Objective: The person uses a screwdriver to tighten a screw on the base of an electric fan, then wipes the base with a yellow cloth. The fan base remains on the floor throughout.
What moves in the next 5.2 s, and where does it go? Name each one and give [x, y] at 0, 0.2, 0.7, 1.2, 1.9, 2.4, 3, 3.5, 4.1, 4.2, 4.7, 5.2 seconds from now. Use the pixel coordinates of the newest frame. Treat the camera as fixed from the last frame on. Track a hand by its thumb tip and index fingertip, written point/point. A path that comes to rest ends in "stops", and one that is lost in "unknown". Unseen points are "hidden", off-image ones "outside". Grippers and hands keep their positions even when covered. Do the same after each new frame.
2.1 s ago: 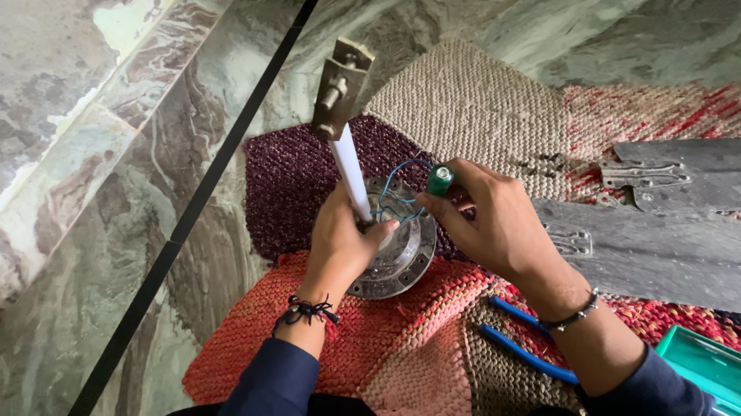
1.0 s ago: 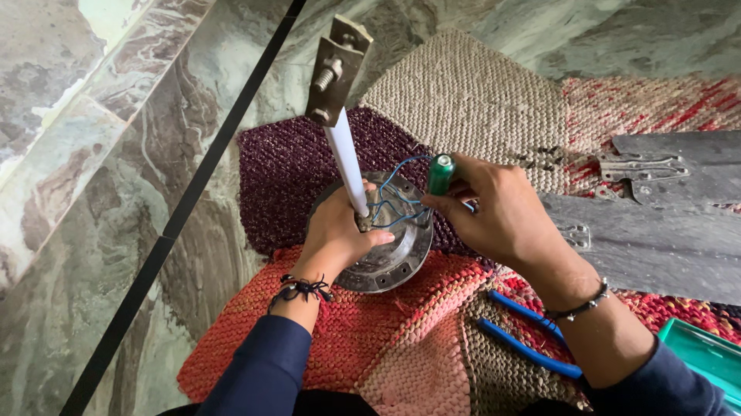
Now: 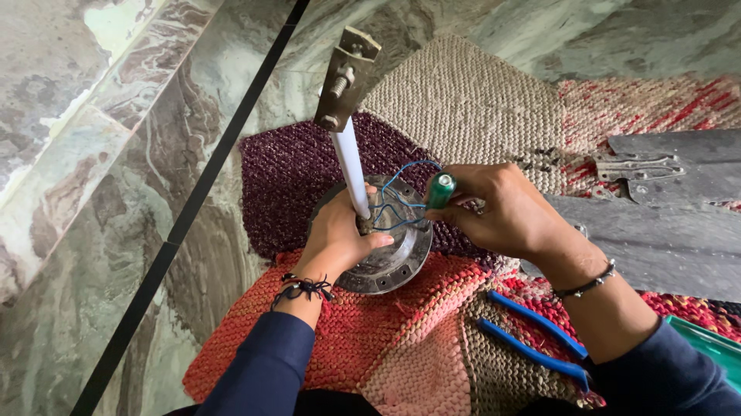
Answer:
green-handled screwdriver: [440, 193] [444, 184] [465, 187] [462, 198] [445, 199] [434, 199] hidden hidden [443, 205] [452, 201] [419, 190] [425, 181]
left hand: [391, 242]/[368, 192] [389, 245]/[367, 193] [373, 219]/[361, 216] [436, 273]/[428, 195] [425, 275]/[425, 208] [413, 280]/[422, 201] [411, 267]/[424, 199] [405, 265]/[421, 203] [415, 209]/[422, 207] [432, 219]/[427, 209] [424, 212]/[427, 194] [432, 196]/[425, 178]
right hand: [435, 215]/[437, 201] [435, 209]/[441, 196] [441, 174]/[448, 150] [459, 142]/[451, 184] [469, 129]/[462, 200] [442, 133]/[439, 171] [444, 118]/[449, 172] [423, 137]/[431, 189] [434, 183]/[426, 160] [435, 180]/[436, 148] [421, 195]/[421, 162] [429, 186]/[429, 157]

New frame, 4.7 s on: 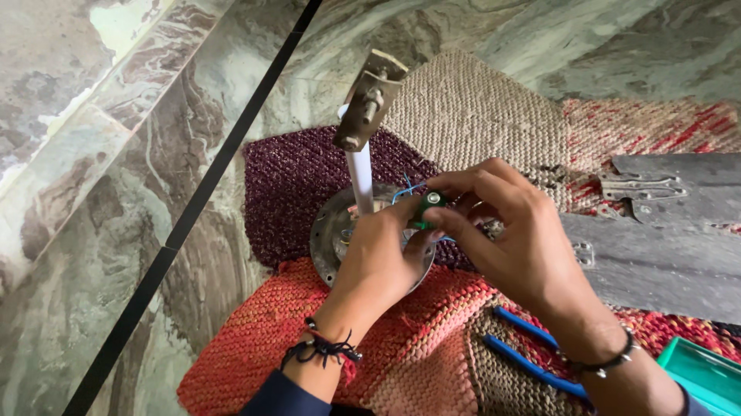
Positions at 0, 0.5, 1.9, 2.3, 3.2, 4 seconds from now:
green-handled screwdriver: [427, 211] [434, 202] [443, 204] [454, 206] [459, 200] [458, 200]
left hand: [430, 234]/[434, 214] [440, 218]/[434, 198] [431, 213]/[438, 198] [429, 223]/[419, 236] [387, 227]/[386, 206] [381, 224]/[378, 221]
right hand: [432, 219]/[432, 184] [440, 209]/[440, 177] [453, 206]/[442, 181] [458, 203]/[453, 187] [455, 201]/[450, 180] [453, 200]/[449, 175]

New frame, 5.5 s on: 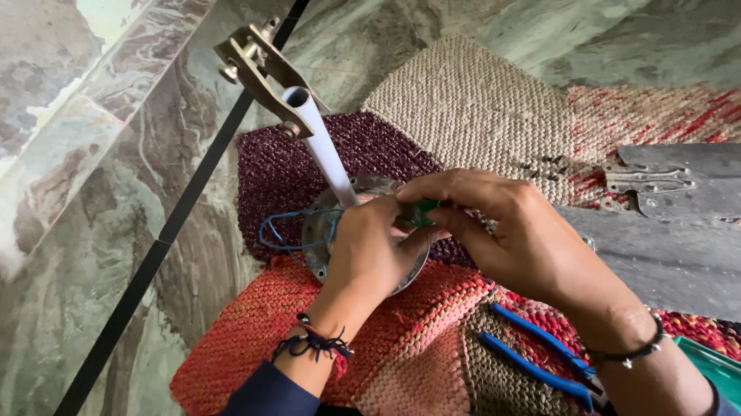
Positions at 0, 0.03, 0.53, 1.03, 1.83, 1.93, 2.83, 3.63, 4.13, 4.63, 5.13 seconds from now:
green-handled screwdriver: [423, 214] [422, 214] [446, 200] [445, 197] [441, 195] [442, 194] [439, 197] [411, 192] [413, 189] [412, 203] [417, 193]
left hand: [442, 230]/[422, 217] [442, 230]/[422, 216] [444, 223]/[437, 202] [444, 223]/[447, 199] [435, 216]/[435, 200] [435, 219]/[433, 203] [440, 226]/[436, 208] [404, 222]/[405, 209] [408, 220]/[410, 204] [400, 219]/[408, 186] [407, 224]/[407, 150]
right hand: [440, 215]/[411, 193] [439, 216]/[412, 193] [437, 213]/[435, 184] [449, 208]/[436, 172] [441, 213]/[431, 176] [445, 211]/[433, 172] [446, 210]/[435, 181] [414, 200]/[413, 171] [420, 200]/[414, 163] [407, 214]/[404, 173] [412, 206]/[418, 166]

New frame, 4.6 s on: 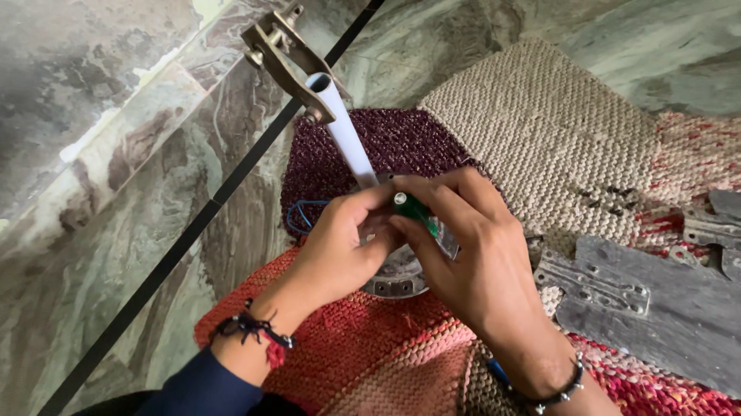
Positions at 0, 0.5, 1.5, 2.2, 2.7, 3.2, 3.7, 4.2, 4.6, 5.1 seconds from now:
green-handled screwdriver: [413, 213] [418, 204] [412, 199] [416, 196] [412, 200] [414, 203] [423, 200] [424, 204] [425, 190] [418, 194]
left hand: [402, 227]/[416, 194] [403, 233]/[414, 157] [398, 225]/[410, 187] [403, 217]/[418, 164] [399, 206]/[421, 156] [403, 203]/[424, 171] [420, 198]/[431, 164] [415, 200]/[431, 173] [414, 202]/[414, 164] [412, 205]/[417, 167]
right hand: [402, 224]/[406, 181] [413, 216]/[425, 175] [411, 224]/[428, 192] [421, 214]/[439, 187] [414, 221]/[433, 197] [423, 223]/[434, 190] [428, 218]/[441, 179] [427, 220]/[442, 183] [431, 215]/[443, 178] [428, 219]/[439, 185]

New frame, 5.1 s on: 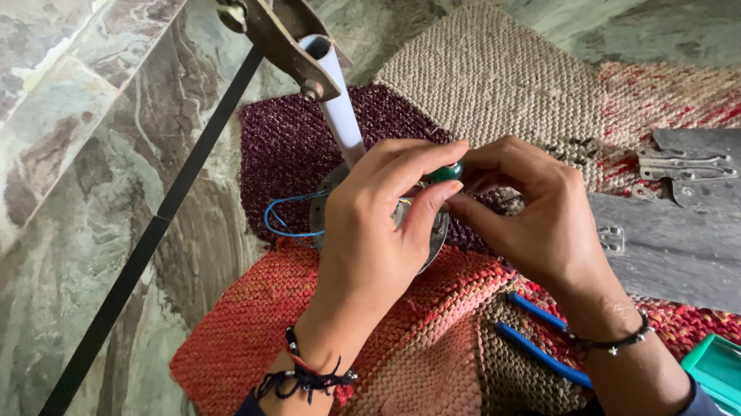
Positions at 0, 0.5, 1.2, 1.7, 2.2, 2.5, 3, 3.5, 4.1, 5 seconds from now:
left hand: [452, 184]/[458, 142] [445, 176]/[456, 143] [458, 191]/[447, 147] [462, 196]/[454, 155] [455, 196]/[452, 153] [446, 186]/[475, 149] [441, 188]/[469, 149] [461, 191]/[458, 146] [455, 202]/[457, 148] [468, 188]/[462, 147]

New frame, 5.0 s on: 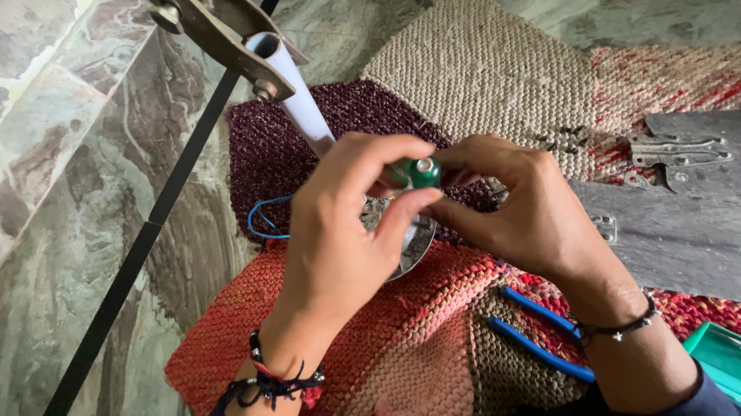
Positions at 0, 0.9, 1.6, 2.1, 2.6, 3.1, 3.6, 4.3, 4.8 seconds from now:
green-handled screwdriver: [424, 173] [421, 173] [408, 175] [432, 177] [432, 176] [430, 177] [428, 178] [427, 181] [420, 174]
left hand: [444, 182]/[435, 141] [430, 197]/[421, 141] [446, 213]/[417, 141] [424, 185]/[440, 141] [447, 204]/[427, 135] [444, 201]/[453, 171] [441, 197]/[432, 150] [451, 190]/[449, 151] [447, 197]/[427, 135]

